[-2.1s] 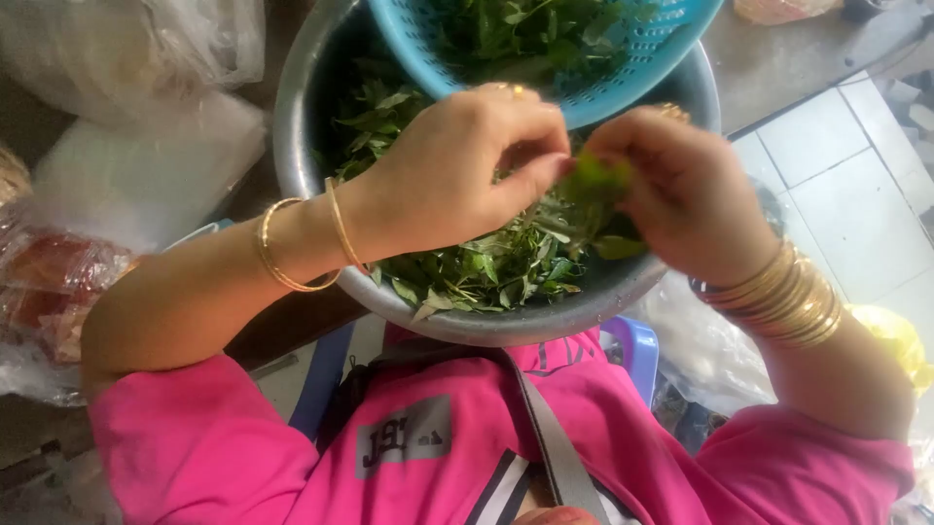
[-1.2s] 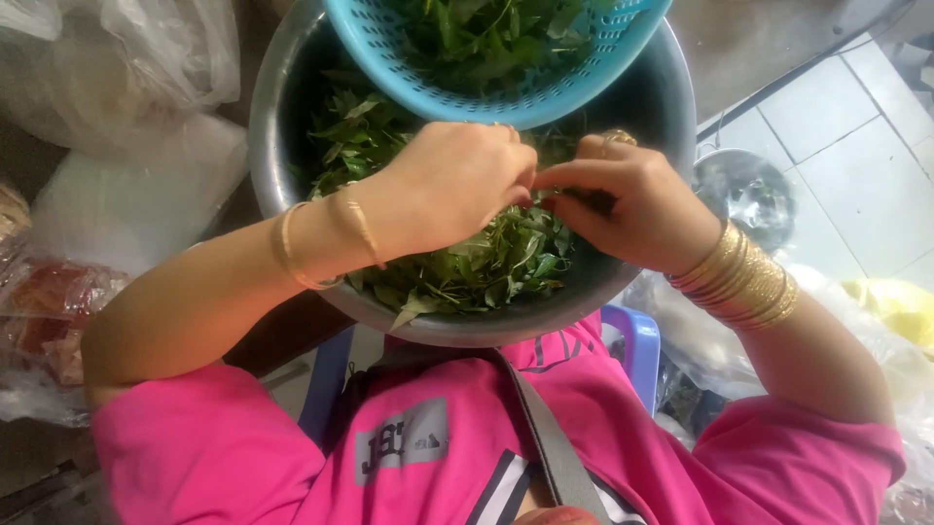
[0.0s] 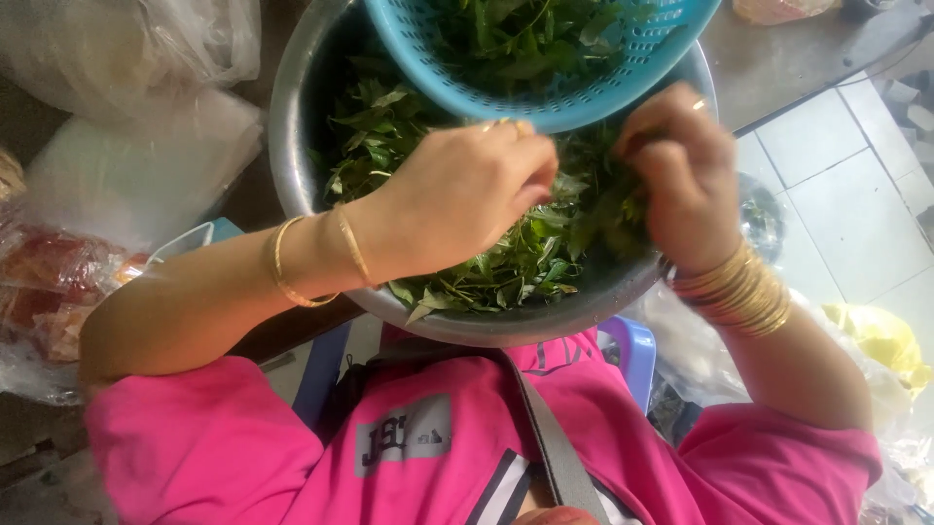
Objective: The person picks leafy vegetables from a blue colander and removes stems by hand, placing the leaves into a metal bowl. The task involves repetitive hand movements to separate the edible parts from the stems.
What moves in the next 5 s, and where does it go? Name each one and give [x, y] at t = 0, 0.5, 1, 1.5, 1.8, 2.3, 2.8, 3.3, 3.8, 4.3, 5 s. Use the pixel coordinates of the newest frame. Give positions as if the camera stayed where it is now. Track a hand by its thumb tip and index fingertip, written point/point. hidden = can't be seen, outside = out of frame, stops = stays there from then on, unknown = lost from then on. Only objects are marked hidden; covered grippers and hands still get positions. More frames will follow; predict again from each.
bunch of green leaves: [616, 204] [562, 213] [593, 217] [618, 205] [585, 195] [593, 249] [607, 224] [628, 194] [586, 207] [624, 193] [598, 196]
left hand: [547, 191]/[534, 186] [447, 145]/[488, 113] [552, 194]/[528, 193] [543, 171]/[529, 180] [578, 130]/[559, 133] [480, 84]/[468, 123] [485, 128]/[512, 152] [536, 159]/[530, 161] [567, 169]/[540, 182] [535, 169]/[497, 189] [515, 171]/[508, 169]
right hand: [647, 148]/[627, 148] [542, 218]/[534, 213] [564, 204]/[548, 202] [636, 149]/[637, 145] [544, 178]/[548, 162] [579, 193]/[553, 204] [563, 225]/[558, 218] [609, 168]/[583, 148] [610, 181]/[593, 166] [657, 133]/[632, 126] [550, 174]/[547, 166]

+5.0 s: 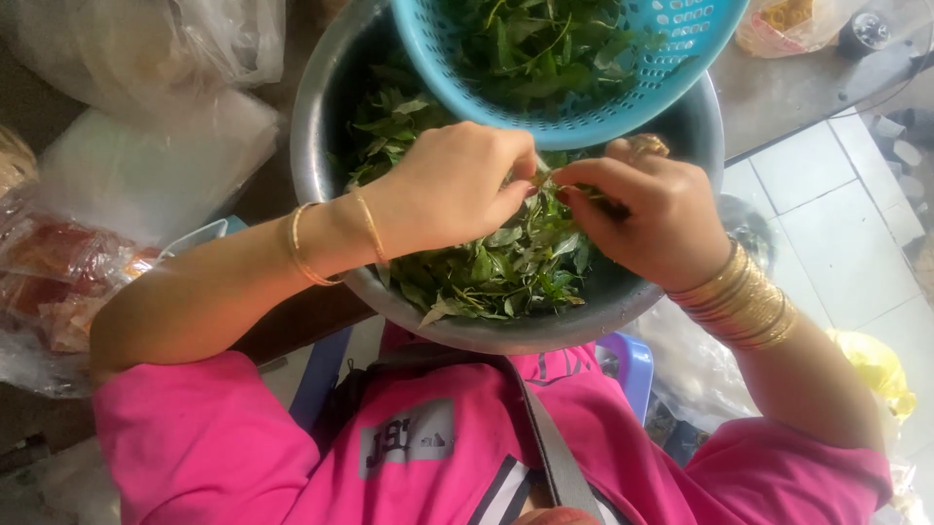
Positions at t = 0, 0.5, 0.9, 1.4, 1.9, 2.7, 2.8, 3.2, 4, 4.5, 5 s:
bunch of green leaves: [610, 211] [640, 184] [616, 227] [629, 229] [609, 245] [612, 228] [614, 228] [624, 223] [659, 183] [699, 178] [688, 180]
bundle of green stems: hidden hidden hidden hidden hidden [630, 89] [634, 84] [580, 122] [534, 188] [511, 186] [604, 222]
left hand: [529, 184]/[522, 181] [541, 176]/[536, 189] [505, 171]/[545, 165] [533, 238]/[528, 242] [532, 216]/[511, 220] [596, 163]/[598, 155] [600, 157]/[604, 148] [607, 123]/[629, 149] [548, 209]/[560, 185] [518, 216]/[508, 243] [631, 236]/[633, 194]
right hand: [564, 188]/[562, 180] [686, 141]/[671, 129] [580, 217]/[569, 213] [591, 220]/[589, 214] [570, 214]/[598, 222] [595, 178]/[584, 165] [598, 176]/[589, 168] [643, 187]/[628, 178] [727, 130]/[725, 129] [766, 101]/[753, 108] [728, 114]/[715, 114]

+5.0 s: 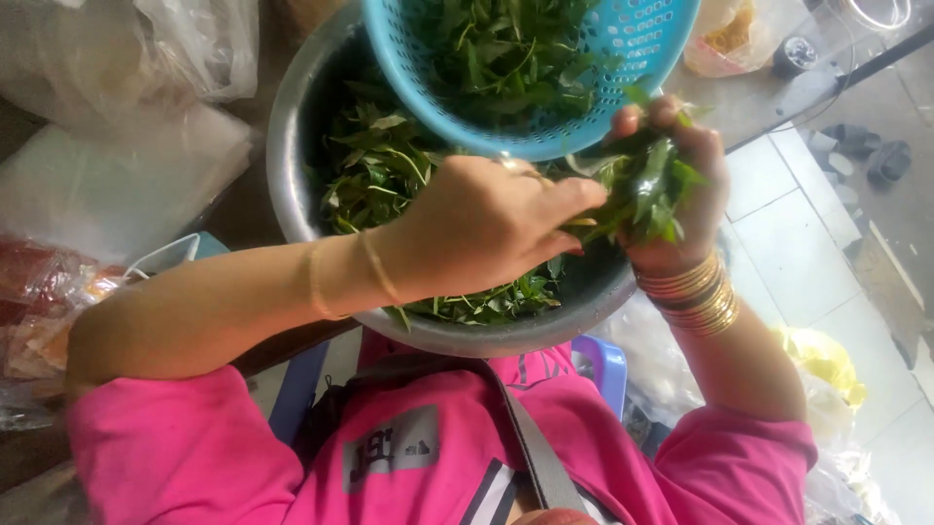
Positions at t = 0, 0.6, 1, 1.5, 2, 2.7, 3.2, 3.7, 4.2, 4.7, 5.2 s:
bunch of green leaves: [645, 182] [635, 199] [535, 233] [576, 225] [603, 212] [588, 227] [579, 225] [617, 210] [577, 219] [579, 216] [566, 215]
bundle of green stems: [572, 222] [403, 170] [387, 190] [471, 206] [492, 195] [474, 162] [484, 144] [495, 122] [509, 95] [459, 74] [481, 108]
left hand: [597, 234]/[596, 195] [401, 163]/[407, 157] [370, 180]/[384, 202] [490, 226]/[484, 224] [516, 224]/[499, 225] [513, 196]/[502, 207] [502, 278]/[486, 248] [492, 253]/[490, 263] [567, 134]/[561, 134] [501, 101]/[510, 101] [531, 145]/[525, 139]
right hand: [676, 122]/[665, 122] [672, 110]/[661, 134] [496, 233]/[482, 219] [557, 233]/[529, 202] [609, 190]/[585, 179] [554, 201]/[563, 205] [551, 195]/[559, 194] [596, 172]/[606, 151] [546, 205]/[542, 186] [593, 176]/[577, 170] [534, 180]/[538, 179]

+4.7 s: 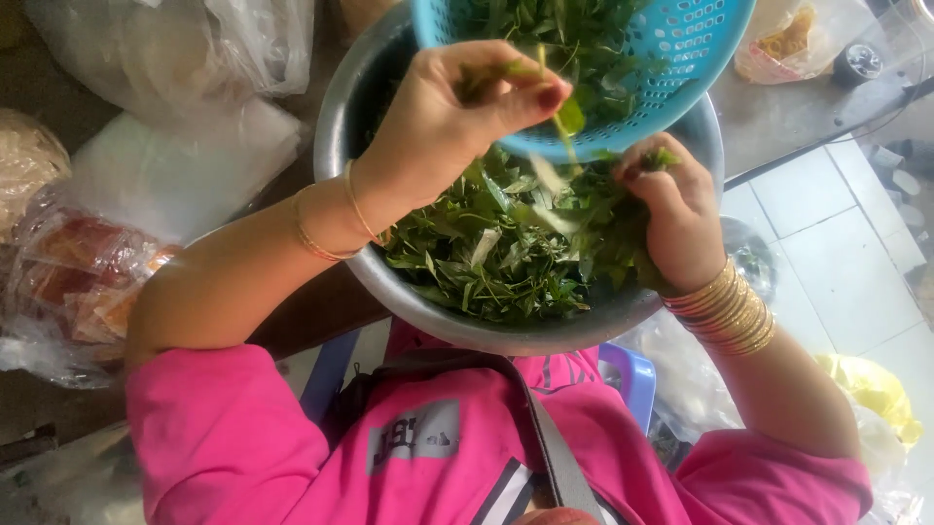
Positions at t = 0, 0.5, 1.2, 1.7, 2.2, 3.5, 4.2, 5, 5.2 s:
bunch of green leaves: [620, 222] [607, 219] [594, 236] [652, 229] [580, 240] [607, 245] [662, 219] [611, 234] [635, 221]
bundle of green stems: [511, 76] [529, 110] [501, 93] [478, 193] [532, 215] [558, 205] [567, 237] [525, 178] [520, 181]
left hand: [551, 103]/[559, 104] [577, 148]/[571, 142] [557, 118]/[547, 124] [483, 209]/[472, 210] [520, 226]/[509, 214] [560, 214]/[540, 212] [515, 234]/[532, 241] [562, 223]/[552, 210] [542, 221]/[546, 225]
right hand: [637, 182]/[621, 176] [577, 183]/[580, 182] [582, 187]/[575, 204] [676, 209]/[633, 197] [544, 227]/[549, 223] [603, 236]/[579, 228] [677, 205]/[652, 196] [578, 204]/[571, 195] [617, 185]/[613, 167]

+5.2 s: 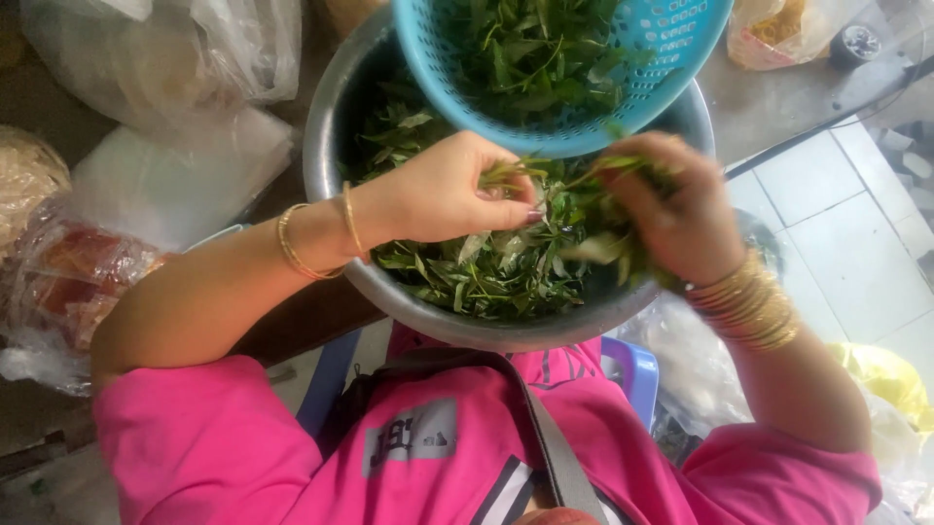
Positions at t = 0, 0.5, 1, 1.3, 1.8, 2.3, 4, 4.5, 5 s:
bunch of green leaves: [625, 211] [606, 221] [639, 204] [645, 216] [659, 228] [597, 233] hidden [552, 63] [552, 63]
bundle of green stems: [505, 175] [528, 121] [540, 131] [538, 202] [500, 182] [477, 126] [437, 37] [619, 190] hidden
left hand: [528, 214]/[533, 218] [573, 168]/[576, 161] [582, 168]/[567, 173] [514, 227]/[526, 221] [514, 212]/[512, 221] [497, 170]/[500, 165] [461, 22]/[451, 51] [599, 203]/[596, 216] [619, 186]/[652, 160]
right hand: [605, 176]/[600, 158] [580, 187]/[571, 168] [655, 177]/[637, 166] [646, 194]/[626, 182] [628, 205]/[620, 199] [550, 230]/[547, 217] unknown

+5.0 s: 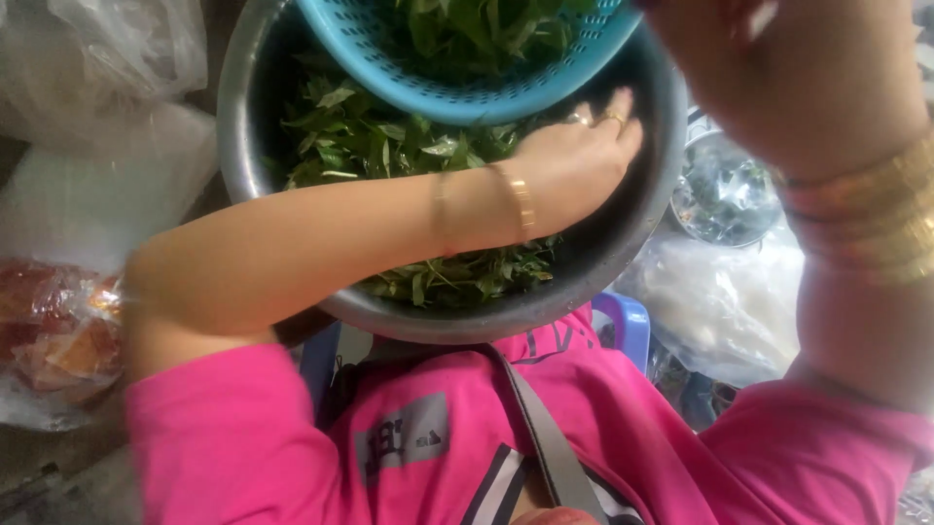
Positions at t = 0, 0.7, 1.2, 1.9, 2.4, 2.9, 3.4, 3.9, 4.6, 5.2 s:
small leafy sprig: hidden hidden [579, 204] [484, 168] [490, 201] [446, 206] [479, 204] [496, 220] [510, 200] hidden
left hand: [589, 149]/[623, 114] [433, 227]/[439, 243] [475, 221]/[466, 211] [470, 220]/[467, 204] [485, 234]/[493, 229] [464, 230]/[460, 232] [489, 213]/[487, 219] [491, 223]/[490, 219] [501, 195]/[491, 195] [471, 189]/[491, 198]

